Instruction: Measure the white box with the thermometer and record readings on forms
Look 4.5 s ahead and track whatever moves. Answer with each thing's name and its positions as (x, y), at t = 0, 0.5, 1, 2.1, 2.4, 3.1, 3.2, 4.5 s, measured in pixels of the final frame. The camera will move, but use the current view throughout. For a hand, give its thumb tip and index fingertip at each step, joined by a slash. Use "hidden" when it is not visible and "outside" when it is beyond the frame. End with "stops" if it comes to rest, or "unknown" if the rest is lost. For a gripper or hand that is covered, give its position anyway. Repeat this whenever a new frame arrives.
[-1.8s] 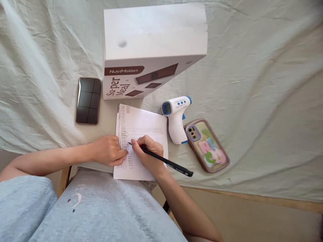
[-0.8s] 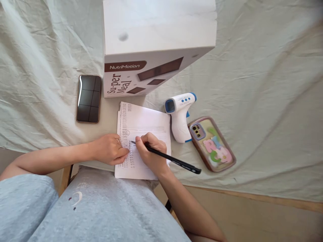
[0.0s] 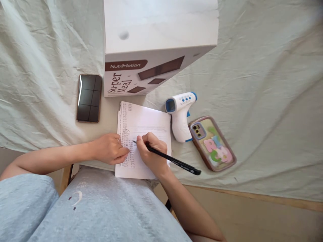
white Super Meal box: (153, 50) (153, 50) (153, 50) (147, 91) (142, 95) (143, 96) (142, 95) (144, 95)
white and blue infrared thermometer: (180, 114) (180, 114) (180, 114) (180, 114) (179, 110) (140, 159) (137, 158) (136, 158)
black pen: (167, 157) (166, 164) (152, 145) (156, 153) stops
left hand: (127, 154)/(123, 154) (126, 154)/(121, 155) (121, 141)/(129, 139) (127, 86)/(113, 82) (121, 92)/(114, 85) (120, 96)/(114, 86) (119, 96)/(114, 86) (121, 98)/(115, 89)
right hand: (139, 137)/(146, 148) (158, 139)/(153, 138) (157, 155)/(165, 162) (171, 139)/(175, 134) (167, 119)/(179, 110) (131, 164)/(126, 154) (129, 163)/(125, 153) (127, 163)/(126, 157)

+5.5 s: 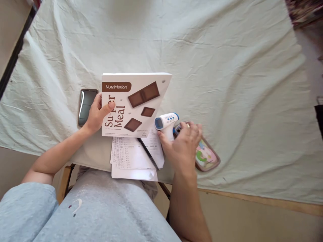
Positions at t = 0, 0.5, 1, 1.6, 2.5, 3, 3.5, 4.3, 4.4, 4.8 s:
white Super Meal box: (132, 104) (145, 56) (128, 61) stops
black pen: (148, 153) (143, 146) (170, 151) (156, 148) (151, 146) (150, 147) (152, 145) (154, 156) (155, 157) (145, 141)
left hand: (114, 103)/(111, 96) (118, 83)/(110, 54) (105, 79)/(91, 48) (120, 147)/(115, 146) (120, 145)/(115, 147) (120, 146)/(116, 147) (120, 146)/(115, 147) (118, 146)/(115, 148) (119, 146)/(115, 148) (112, 122)/(119, 119)
right hand: (161, 131)/(174, 125) (146, 154)/(151, 159) (151, 147)/(151, 152) (128, 137)/(132, 142) (129, 135)/(135, 145) (130, 135)/(136, 145) (130, 135)/(136, 144) (145, 139)/(144, 140) (147, 141)/(146, 142) (146, 150)/(151, 153)

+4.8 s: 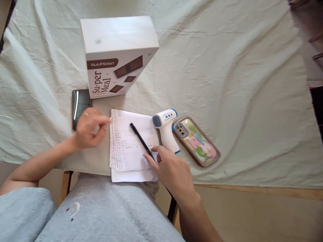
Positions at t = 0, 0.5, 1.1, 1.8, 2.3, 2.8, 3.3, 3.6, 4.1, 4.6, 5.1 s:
white Super Meal box: (117, 58) (117, 59) (119, 100) (120, 105) (122, 106) (122, 105) (122, 105) (122, 105) (120, 106) (117, 105) (131, 64)
white and blue infrared thermometer: (166, 128) (166, 128) (165, 125) (139, 160) (125, 157) (125, 157) (124, 157) (124, 158) (163, 145) (162, 123) (163, 127)
black pen: (143, 143) (145, 152) (145, 152) (145, 152) (145, 152) (145, 152) (145, 152) (145, 152) (145, 152) (145, 152) (143, 145)
left hand: (107, 127)/(113, 123) (103, 83)/(89, 58) (104, 100)/(99, 98) (101, 110)/(98, 102) (102, 112)/(99, 102) (102, 112)/(99, 102) (102, 112)/(99, 102) (102, 112)/(99, 102) (101, 113)/(98, 102) (102, 111)/(99, 101) (111, 89)/(96, 59)
right hand: (145, 151)/(150, 153) (170, 142)/(174, 138) (156, 133)/(169, 123) (132, 166)/(125, 153) (112, 160)/(115, 152) (113, 160)/(115, 157) (113, 160)/(116, 155) (113, 161)/(115, 158) (151, 148)/(150, 140) (157, 130)/(165, 121) (143, 150)/(148, 154)

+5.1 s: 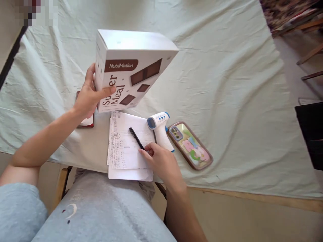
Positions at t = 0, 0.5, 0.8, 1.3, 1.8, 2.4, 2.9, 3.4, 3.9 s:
black pen: (139, 143) (139, 142) (168, 154) (144, 144) (141, 143) (143, 143) (146, 143) (149, 144) (130, 150)
right hand: (140, 150)/(144, 154) (142, 150)/(146, 153) (145, 141)/(151, 145) (124, 135)/(129, 141) (125, 135)/(130, 143) (126, 134)/(130, 143) (127, 134)/(131, 143) (129, 134)/(133, 142) (143, 141)/(134, 135)

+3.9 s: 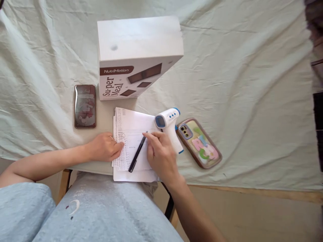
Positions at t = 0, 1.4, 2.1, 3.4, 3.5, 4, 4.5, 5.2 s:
white Super Meal box: (137, 61) (129, 104) (129, 106) (131, 106) (131, 105) (131, 106) (131, 106) (143, 41)
white and blue infrared thermometer: (169, 126) (169, 126) (199, 142) (136, 159) (136, 159) (136, 159) (164, 144) (164, 132)
black pen: (138, 153) (121, 166) stops
left hand: (122, 148)/(120, 148) (109, 100)/(105, 86) (104, 101)/(102, 84) (108, 102)/(103, 85) (108, 102)/(104, 85) (108, 102)/(104, 85) (108, 103)/(102, 83) (123, 67)/(105, 31)
right hand: (151, 142)/(140, 135) (142, 150)/(135, 142) (178, 153)/(177, 141) (129, 168)/(127, 158) (128, 169)/(126, 158) (128, 169)/(126, 158) (151, 152)/(162, 145) (162, 140)/(169, 132)

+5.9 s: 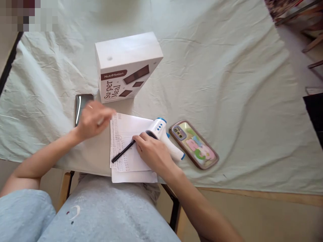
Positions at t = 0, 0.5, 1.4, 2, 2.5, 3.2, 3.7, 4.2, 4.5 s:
black pen: (125, 149) (152, 152) (145, 144) (147, 144) (150, 145) (155, 146) (143, 156) (135, 154) (135, 154)
left hand: (113, 120)/(115, 112) (118, 150)/(113, 148) (117, 145)/(118, 144) (117, 145)/(118, 144) (117, 145)/(118, 144) (117, 145)/(118, 145) (116, 145)/(118, 143) (118, 144)/(117, 144) (121, 144)/(115, 146)
right hand: (139, 142)/(133, 142) (130, 143)/(132, 145) (126, 135)/(132, 144) (127, 135)/(132, 144) (128, 135)/(134, 143) (130, 135)/(135, 143) (145, 142)/(134, 136) (161, 144)/(173, 130) (165, 141)/(168, 138)

